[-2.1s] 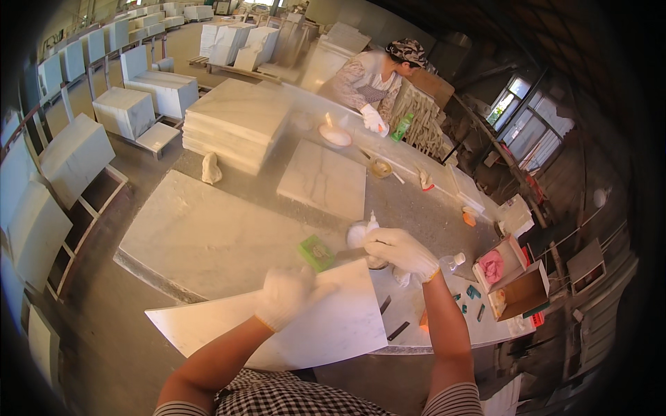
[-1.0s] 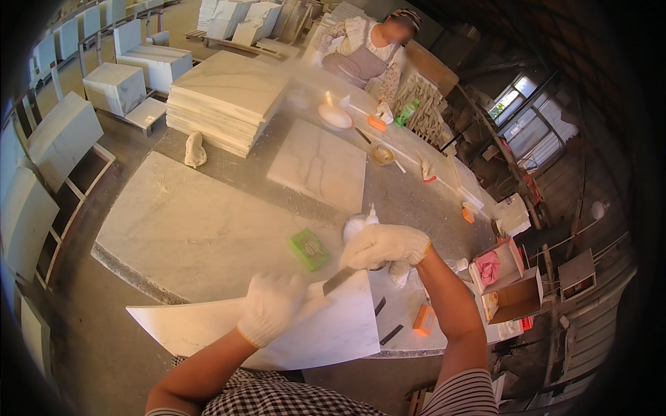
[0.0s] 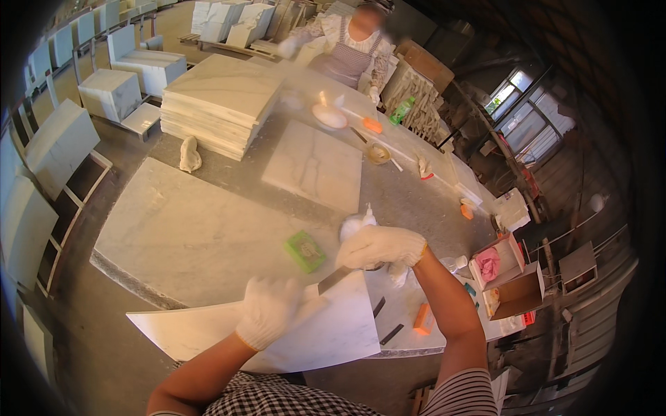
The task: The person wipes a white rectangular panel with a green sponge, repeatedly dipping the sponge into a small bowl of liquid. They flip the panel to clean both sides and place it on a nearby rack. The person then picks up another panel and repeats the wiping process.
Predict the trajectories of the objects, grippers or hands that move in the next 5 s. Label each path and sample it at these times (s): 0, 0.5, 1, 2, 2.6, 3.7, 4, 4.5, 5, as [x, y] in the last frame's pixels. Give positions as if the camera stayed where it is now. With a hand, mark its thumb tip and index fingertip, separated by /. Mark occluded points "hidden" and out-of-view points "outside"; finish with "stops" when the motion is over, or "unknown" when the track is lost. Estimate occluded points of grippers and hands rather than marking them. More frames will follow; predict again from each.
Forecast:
flat metal scraper blade: [336, 278] [341, 276] [345, 270] [341, 253] [357, 265] [356, 271] stops
left hand: [323, 301]/[291, 300] [323, 302]/[291, 298] [320, 303]/[290, 298] [321, 297]/[288, 296] [317, 294]/[284, 293] [315, 292]/[282, 291] [314, 292]/[282, 292] stops
right hand: [354, 265]/[346, 266] [357, 264]/[354, 269] [359, 263]/[361, 270] [360, 262]/[354, 250] [366, 283]/[369, 274] [360, 296]/[360, 286] [352, 289]/[357, 282] [354, 292]/[363, 291] [350, 290]/[359, 289]

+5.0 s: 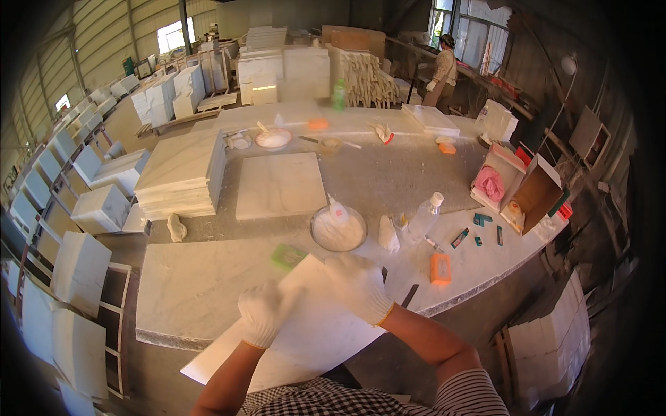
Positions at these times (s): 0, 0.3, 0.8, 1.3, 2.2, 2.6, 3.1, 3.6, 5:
flat metal scraper blade: [319, 255] [318, 253] [316, 253] [314, 249] [301, 251] [293, 251] [301, 260] [296, 255] [303, 266]
left hand: [300, 290]/[276, 301] [300, 290]/[275, 301] [299, 289]/[274, 302] [294, 288]/[271, 301] [292, 293]/[270, 302] stops
right hand: [329, 275]/[335, 271] [327, 274]/[332, 269] [322, 270]/[324, 265] [322, 269]/[324, 267] [310, 255]/[302, 251] [301, 250]/[298, 256] [313, 263]/[311, 266] [304, 254]/[301, 257] [314, 267]/[309, 265]

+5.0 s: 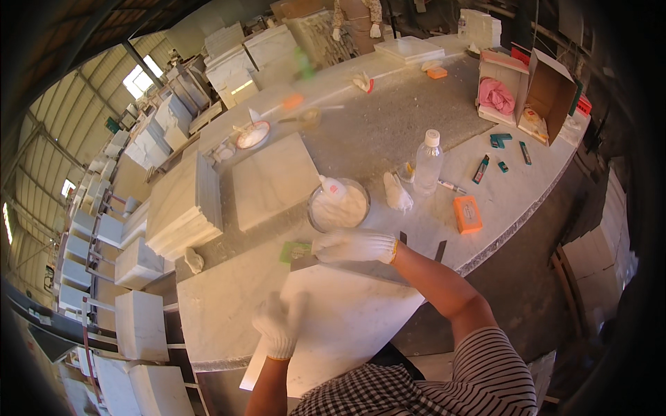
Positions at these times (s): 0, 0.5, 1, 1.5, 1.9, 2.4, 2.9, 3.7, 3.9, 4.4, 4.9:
flat metal scraper blade: [308, 262] [341, 268] [305, 257] [333, 252] [296, 253] [322, 263] [305, 257] [314, 245] [306, 248] [312, 243] [315, 247]
right hand: [318, 260]/[315, 258] [350, 264]/[343, 264] [320, 257]/[318, 257] [344, 253]/[340, 254] [306, 251]/[301, 248] [332, 261]/[333, 263] [319, 257]/[314, 256] [332, 245]/[331, 239] [326, 254]/[323, 250] stops

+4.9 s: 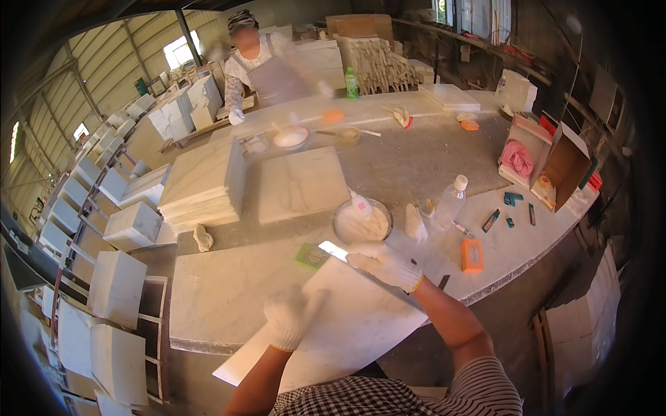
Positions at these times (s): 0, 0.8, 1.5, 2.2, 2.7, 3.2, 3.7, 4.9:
white marble panel: [323, 321] [320, 323] [320, 331] [319, 333] stops
flat metal scraper blade: [337, 253] [351, 256] [350, 249] [344, 256] [346, 256] [341, 256] [348, 255] [338, 251]
left hand: [324, 292]/[302, 304] [328, 292]/[305, 304] [330, 287]/[312, 292] [336, 270]/[328, 276] [333, 271]/[327, 282] [331, 271]/[329, 281] [334, 271]/[330, 269] [333, 285]/[319, 274]
right hand: [350, 261]/[348, 259] [363, 267]/[363, 266] [365, 248]/[351, 247] [368, 244]/[355, 247] [368, 243]/[355, 245] [362, 246]/[358, 247] [372, 244]/[350, 246] [357, 240]/[357, 239]

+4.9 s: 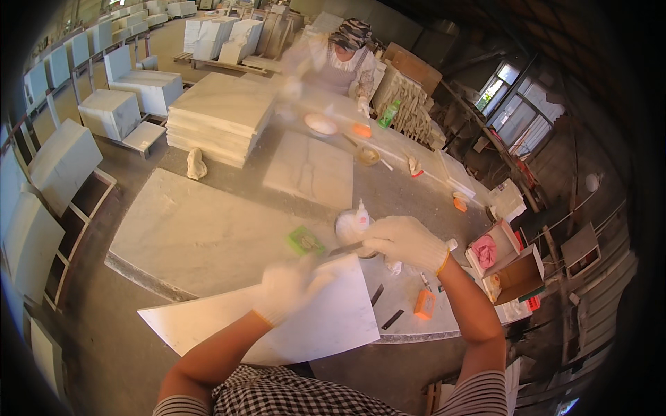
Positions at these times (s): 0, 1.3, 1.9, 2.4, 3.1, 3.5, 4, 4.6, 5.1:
flat metal scraper blade: [348, 249] [355, 258] [339, 256] [337, 237] [352, 247] [356, 248] [363, 249] hidden hidden
green sponge block: [306, 243] [306, 243] [306, 243] [306, 243] [306, 243] [306, 243] [297, 239] [367, 264] [364, 250]
left hand: [329, 275]/[315, 260] [318, 293]/[290, 293] [316, 292]/[290, 292] [313, 288]/[289, 291] [305, 273]/[282, 281] [303, 272]/[281, 281] [308, 277]/[284, 280] stops
right hand: [372, 247]/[368, 246] [367, 252]/[358, 255] [358, 255]/[348, 259] [362, 244]/[349, 238] [351, 261]/[348, 255] [343, 242]/[343, 233] [296, 258]/[291, 236] [376, 268]/[371, 243] [365, 256]/[365, 234]

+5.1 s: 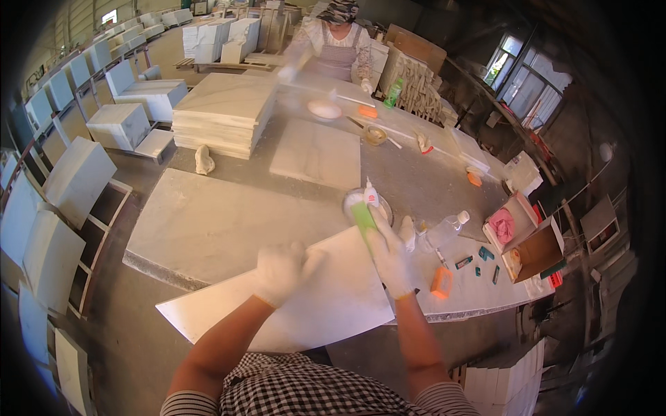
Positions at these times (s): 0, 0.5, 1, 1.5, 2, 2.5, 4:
green sponge block: [365, 225] [362, 219] [364, 223] [368, 231] [363, 219] [343, 221] [362, 201]
right hand: [371, 232]/[370, 210] [367, 227]/[370, 206] [373, 230]/[375, 208] [376, 238]/[374, 216] [372, 223]/[373, 204] [348, 223]/[346, 215] [363, 209]/[364, 200]

